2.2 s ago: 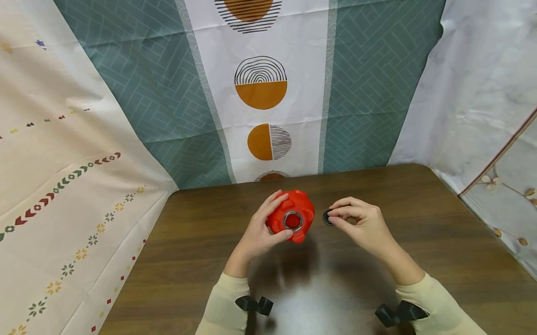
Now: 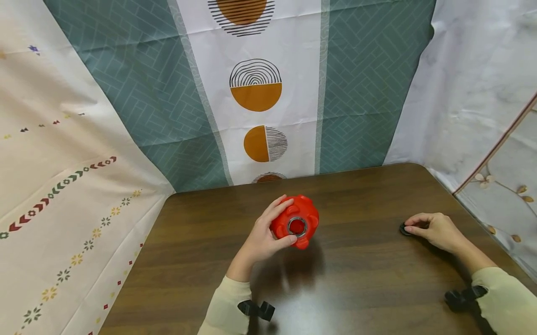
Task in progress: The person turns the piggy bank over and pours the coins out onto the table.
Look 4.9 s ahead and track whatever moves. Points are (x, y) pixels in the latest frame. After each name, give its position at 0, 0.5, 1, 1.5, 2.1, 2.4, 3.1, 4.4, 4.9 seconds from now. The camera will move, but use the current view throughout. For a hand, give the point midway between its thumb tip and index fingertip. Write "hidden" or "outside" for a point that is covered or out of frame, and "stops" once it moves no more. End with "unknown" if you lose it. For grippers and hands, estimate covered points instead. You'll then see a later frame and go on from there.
left hand: (292, 219) (293, 219) (292, 218) (293, 217) (287, 213) (287, 212) stops
right hand: (404, 227) (400, 227) (401, 224) (349, 214) (303, 206) stops

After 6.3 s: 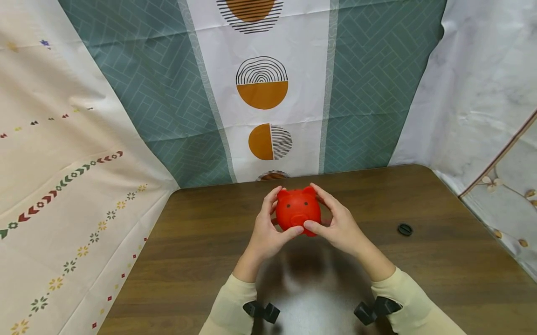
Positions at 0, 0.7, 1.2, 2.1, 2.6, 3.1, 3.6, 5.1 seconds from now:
red piggy bank: (298, 210) (297, 213) (298, 215) (297, 215) (297, 212) (297, 222) (298, 218) (296, 215)

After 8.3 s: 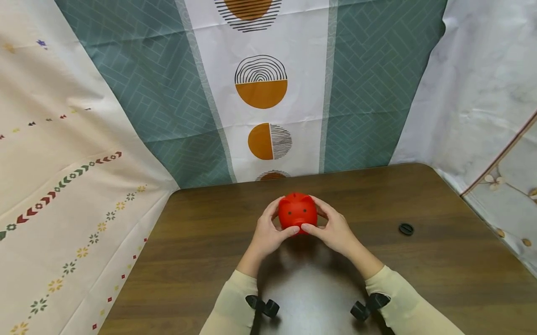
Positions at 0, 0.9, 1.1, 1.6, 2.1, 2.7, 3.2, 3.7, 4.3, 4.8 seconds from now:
red piggy bank: (298, 213) (297, 205) (298, 209) (297, 215) (296, 216) (299, 200) (297, 217) (299, 216) (298, 201) (297, 213)

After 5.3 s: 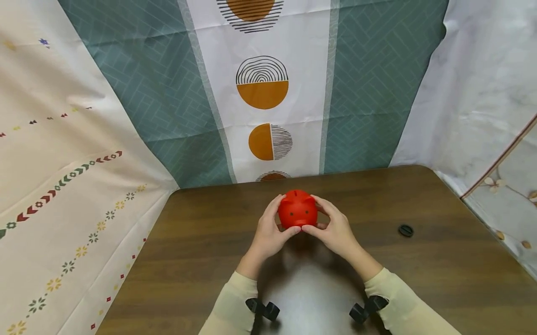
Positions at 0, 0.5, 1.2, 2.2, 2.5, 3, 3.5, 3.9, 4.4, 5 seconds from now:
red piggy bank: (298, 210) (298, 199) (300, 212) (299, 213) (299, 216) (299, 208) (299, 216) (299, 214) (300, 203) (299, 212)

